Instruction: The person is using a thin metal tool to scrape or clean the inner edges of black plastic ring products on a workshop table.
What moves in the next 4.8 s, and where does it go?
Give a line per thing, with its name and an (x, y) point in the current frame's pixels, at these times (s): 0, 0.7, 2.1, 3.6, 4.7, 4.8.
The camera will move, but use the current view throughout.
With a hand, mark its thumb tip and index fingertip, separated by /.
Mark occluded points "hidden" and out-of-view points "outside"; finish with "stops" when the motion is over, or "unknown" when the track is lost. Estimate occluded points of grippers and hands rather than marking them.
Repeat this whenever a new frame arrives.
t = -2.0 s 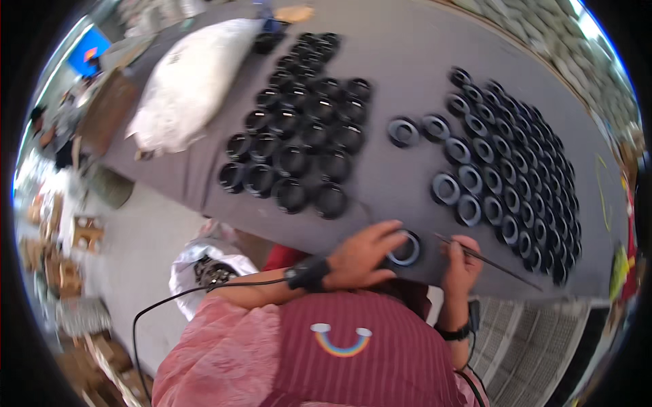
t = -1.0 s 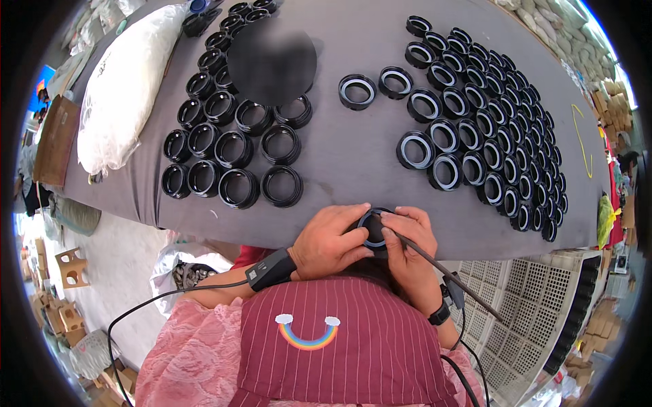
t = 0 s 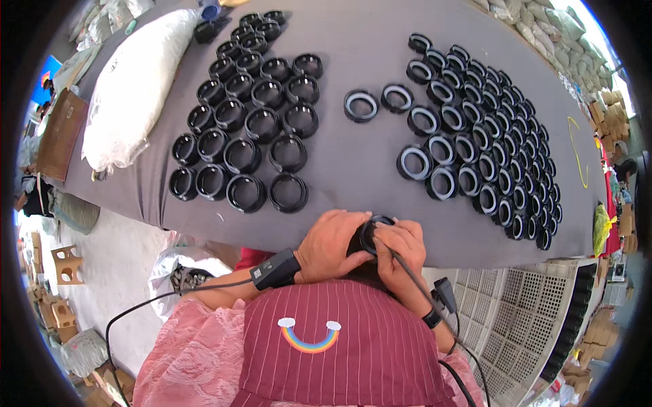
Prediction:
thin metal scraping tool: (420, 285) (468, 248) (446, 269) (451, 254) (447, 247) (448, 249)
black plastic ring: (377, 235) (357, 168) (352, 82) stops
black plastic ring: (361, 106) (361, 106) (376, 226) (376, 233) (344, 106) (344, 106)
left hand: (366, 260)/(367, 218) (358, 182)/(359, 150) (356, 248)/(358, 231) (372, 251)/(370, 206) (388, 125)/(402, 85) (384, 128)/(400, 90)
right hand: (376, 240)/(375, 237) (422, 234)/(413, 233) (382, 237)/(384, 229) (401, 226)/(400, 222) (399, 232)/(397, 229) (399, 233)/(397, 229)

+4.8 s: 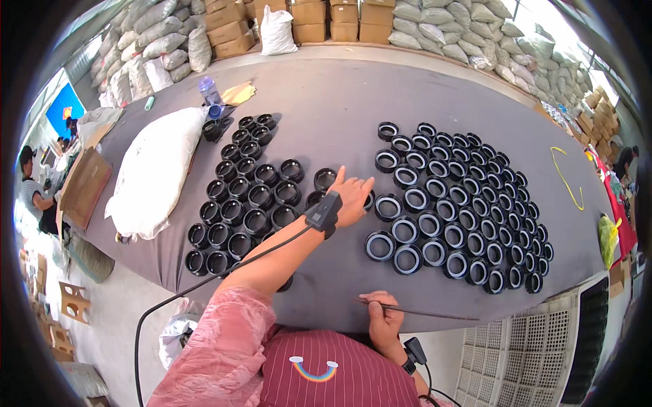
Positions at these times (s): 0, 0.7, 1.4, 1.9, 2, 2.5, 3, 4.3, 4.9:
thin metal scraping tool: (419, 311) (412, 322) (395, 338) (407, 303) (405, 303) (384, 335) (415, 308) (425, 296) (407, 292)
black plastic ring: (364, 198) (340, 300) (339, 299) (340, 300) (341, 299) (341, 302) (348, 216) (350, 181) (350, 181)
black plastic ring: (388, 208) (388, 208) (388, 208) (388, 208) (388, 208) (388, 208) (388, 208) (350, 283) (357, 287)
left hand: (360, 214)/(370, 178) (330, 320)/(332, 303) (332, 318)/(332, 308) (337, 321)/(334, 309) (336, 320)/(334, 308) (339, 320)/(338, 284) (351, 230)/(351, 200) (344, 294)/(346, 269) (354, 308)/(355, 281)
right hand: (372, 302)/(369, 299) (356, 305)/(356, 301) (344, 304)/(345, 301) (354, 310)/(357, 307) (349, 314)/(352, 310) (347, 301)/(346, 298) (389, 298)/(387, 295) (406, 286)/(397, 282) (392, 290)/(386, 289)

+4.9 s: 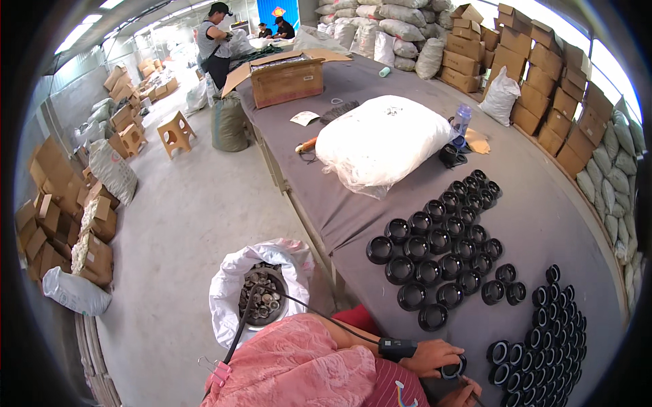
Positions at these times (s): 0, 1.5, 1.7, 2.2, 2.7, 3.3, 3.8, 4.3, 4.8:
thin metal scraping tool: (476, 395) (462, 406) outside (471, 401) outside (483, 405) (466, 400) outside outside
black plastic ring: (452, 365) (451, 364) (451, 365) (453, 366) (452, 367) (455, 366) (455, 364) (459, 362) (486, 333)
left hand: (434, 377)/(457, 361) (427, 374)/(436, 366) (428, 375)/(437, 368) (430, 375)/(439, 367) (430, 377)/(440, 367) (430, 377)/(440, 369) (430, 375)/(446, 363) (444, 373)/(466, 345) (498, 321)/(508, 315)
right hand: (470, 386)/(466, 382) (445, 370)/(448, 367) (454, 368)/(458, 366) (458, 373)/(463, 373) (464, 376)/(469, 373) (461, 372)/(465, 370) (445, 375)/(450, 372) (471, 383)/(470, 381) (466, 386)/(466, 385)

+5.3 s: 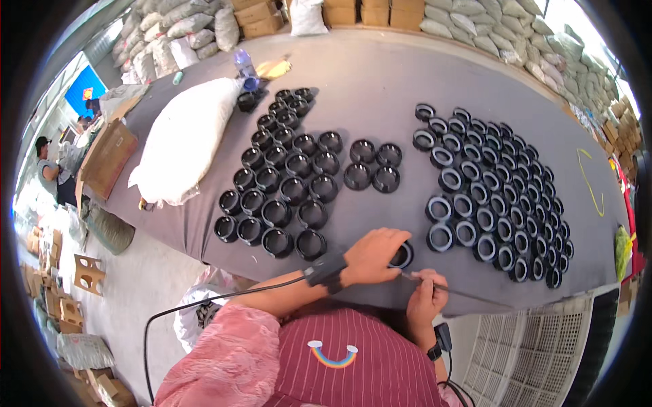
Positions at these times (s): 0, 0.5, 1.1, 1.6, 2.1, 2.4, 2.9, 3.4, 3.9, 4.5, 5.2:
thin metal scraping tool: (456, 292) (446, 297) (429, 322) (447, 274) (461, 277) (466, 279) (458, 284) (452, 282) (428, 300) (452, 275) (457, 271)
black plastic ring: (399, 253) (380, 272) (381, 275) (380, 269) (376, 227) (355, 203) stops
black plastic ring: (440, 237) (440, 237) (440, 237) (440, 237) (440, 237) (438, 234) (389, 269) (390, 272) (389, 272) (398, 231) (387, 215)
left hand: (398, 267)/(408, 233) (366, 293)/(369, 278) (367, 292)/(371, 280) (368, 288)/(373, 253) (373, 247)/(382, 213) (386, 241)/(397, 206) (379, 288)/(385, 260) (378, 292)/(378, 277) (380, 291)/(384, 262) (400, 245)/(404, 216) (387, 163)/(382, 159)
right hand: (424, 278)/(422, 277) (385, 285)/(385, 283) (390, 279)/(392, 275) (388, 278)/(385, 280) (438, 268)/(434, 267) (439, 246)/(441, 242) (398, 278)/(398, 275) (398, 280)/(401, 281) (388, 276)/(387, 275) (442, 269)/(434, 275) (438, 271)/(431, 274)

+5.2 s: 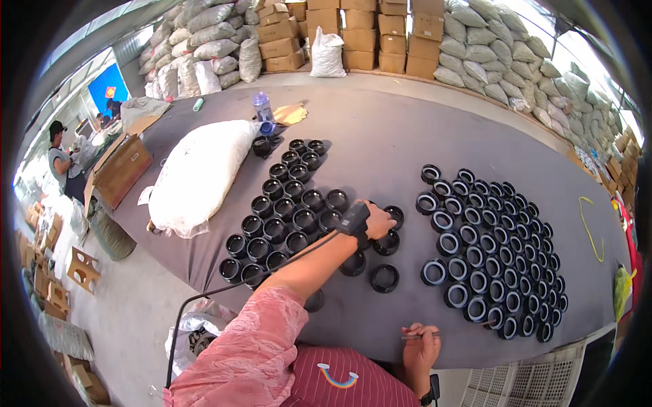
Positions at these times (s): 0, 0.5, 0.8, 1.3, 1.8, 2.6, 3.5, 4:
black plastic ring: (367, 211) (353, 167) (340, 170) (318, 176) stops
black plastic ring: (359, 236) (359, 236) (359, 236) (361, 236) (377, 190) (337, 154) (349, 154) (326, 169)
black plastic ring: (391, 217) (372, 178) (338, 182) stops
black plastic ring: (385, 242) (385, 242) (385, 242) (387, 240) (396, 203) (346, 167) stops
left hand: (391, 226)/(386, 221) (368, 185)/(365, 184) (334, 182)/(329, 183) (382, 256)/(377, 249) (395, 209)/(388, 206) (337, 158)/(337, 158) (346, 159)/(354, 149) (325, 164)/(331, 158)

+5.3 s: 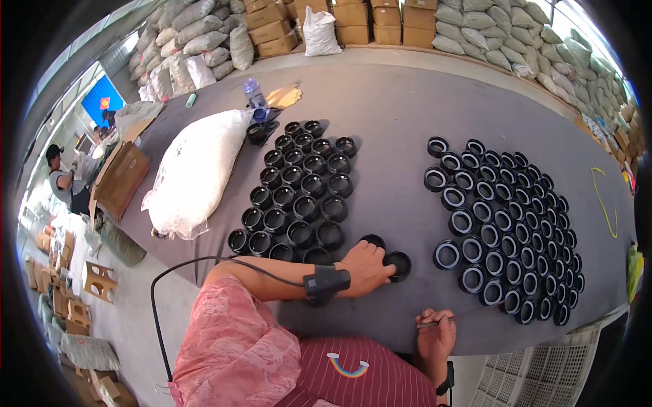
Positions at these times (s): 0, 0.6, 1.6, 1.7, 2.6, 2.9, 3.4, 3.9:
thin metal scraping tool: (454, 318) (456, 319) (457, 323) (453, 321) (467, 318) (470, 315) (466, 315) (370, 207)
black plastic ring: (371, 247) (336, 117) hidden hidden (317, 139) (317, 139) (317, 139) hidden
black plastic ring: (396, 266) (359, 119) (348, 136) (341, 138) (338, 138) (338, 138) (338, 138) hidden
left hand: (386, 281)/(389, 268) (357, 130)/(355, 126) (335, 142)/(344, 137) (326, 139)/(334, 132) (342, 290)/(352, 261) (355, 270)/(353, 236) (288, 341)/(284, 341) (286, 354)/(285, 357)
right hand: (445, 317)/(437, 319) (446, 322)/(437, 323) (447, 324)/(439, 323) (449, 322)/(440, 324) (426, 315)/(421, 318) (428, 312)/(423, 315) (426, 314)/(421, 316) (363, 242)/(375, 227)

